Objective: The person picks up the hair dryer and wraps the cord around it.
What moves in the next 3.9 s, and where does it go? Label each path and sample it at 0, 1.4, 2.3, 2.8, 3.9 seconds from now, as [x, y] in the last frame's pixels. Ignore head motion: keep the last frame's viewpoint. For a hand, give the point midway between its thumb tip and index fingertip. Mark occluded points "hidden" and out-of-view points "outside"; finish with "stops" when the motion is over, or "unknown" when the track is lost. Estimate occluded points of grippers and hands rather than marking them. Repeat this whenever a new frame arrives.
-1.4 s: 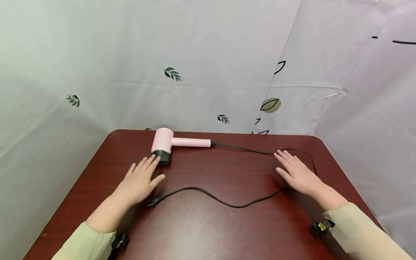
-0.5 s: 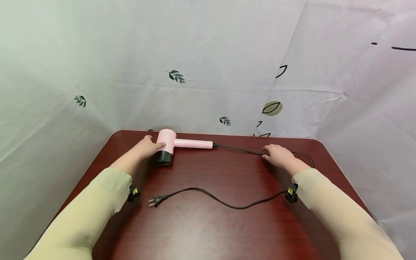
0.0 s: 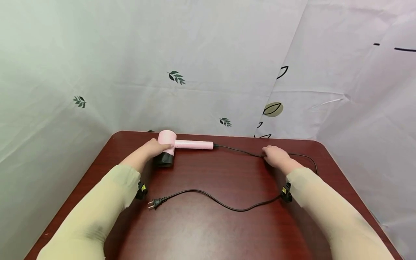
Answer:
pink hair dryer with black cord: [174, 145] [169, 141] [188, 152] [195, 159] [205, 175]
left hand: [159, 143] [153, 143] [172, 152] [178, 157] [189, 169]
right hand: [264, 158] [251, 159] [226, 157] [225, 159] [221, 170]

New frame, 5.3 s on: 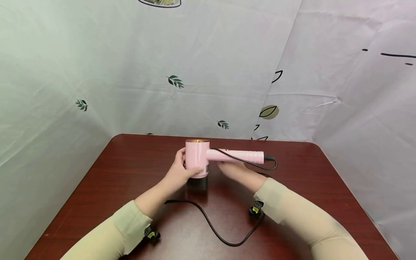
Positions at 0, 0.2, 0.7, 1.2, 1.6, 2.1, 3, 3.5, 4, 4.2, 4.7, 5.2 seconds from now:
pink hair dryer with black cord: [207, 156] [205, 154] [202, 151] [200, 150] [199, 150] [200, 153] [199, 159] [200, 163] [199, 167] [198, 170] [198, 171] [200, 166]
left hand: [191, 159] [190, 157] [187, 155] [184, 153] [184, 154] [185, 155] [185, 158] [186, 161] [184, 165] stops
right hand: [219, 153] [207, 155] [203, 158] [201, 160] [207, 165] [208, 164] [213, 162] [211, 166] [214, 159] [217, 156] [217, 154] [211, 150]

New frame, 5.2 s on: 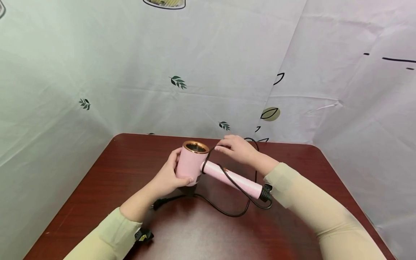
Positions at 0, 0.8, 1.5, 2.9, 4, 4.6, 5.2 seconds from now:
pink hair dryer with black cord: [202, 166] [201, 153] [194, 149] [195, 156] [197, 162] [197, 164] [194, 164]
left hand: [185, 164] [184, 156] [180, 151] [180, 157] [182, 162] [181, 164] [179, 164]
right hand: [213, 150] [217, 153] [207, 161] [214, 152] [222, 144] [219, 145] [216, 145]

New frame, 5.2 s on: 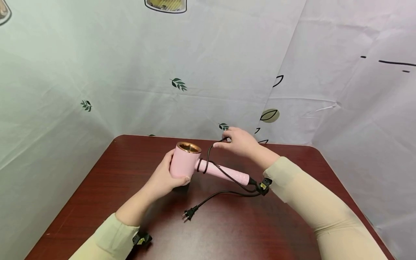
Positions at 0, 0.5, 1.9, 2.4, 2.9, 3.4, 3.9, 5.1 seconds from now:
pink hair dryer with black cord: [195, 165] [193, 166] [194, 150] [190, 149] [190, 151] [190, 153] stops
left hand: [180, 165] [179, 164] [180, 153] [176, 153] [175, 155] stops
right hand: [216, 146] [216, 149] [210, 154] [213, 162] [211, 161] [214, 155] [219, 153] [217, 141]

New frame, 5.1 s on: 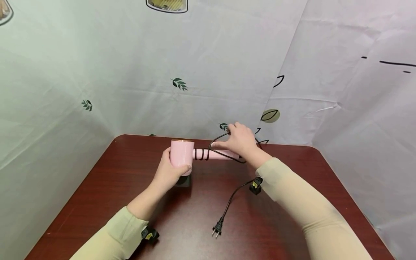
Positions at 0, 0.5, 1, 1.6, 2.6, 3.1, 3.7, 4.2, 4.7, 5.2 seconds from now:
pink hair dryer with black cord: [192, 155] [191, 156] [190, 159] [193, 165] [194, 162] [197, 156] [193, 148] [185, 145] [179, 146] [179, 148]
left hand: [176, 157] [176, 158] [174, 161] [177, 167] [177, 161] [180, 158] [177, 151] [170, 147] [164, 149] [163, 150]
right hand: [218, 141] [218, 143] [218, 141] [224, 137] [224, 142] [221, 154] [215, 159] [209, 168] [211, 172] [216, 164]

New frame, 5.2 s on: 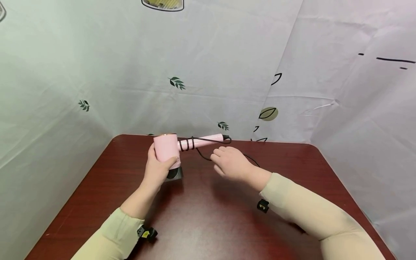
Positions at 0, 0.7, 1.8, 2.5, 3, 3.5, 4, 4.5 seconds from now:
pink hair dryer with black cord: [177, 147] [179, 150] [187, 159] [189, 162] [189, 165] [188, 166] [189, 167] [188, 159]
left hand: [161, 150] [163, 152] [171, 159] [173, 162] [172, 165] [172, 166] [173, 167] [172, 160]
right hand: [214, 163] [216, 150] [227, 145] [227, 147] [220, 143] [222, 140] [227, 137] [221, 145]

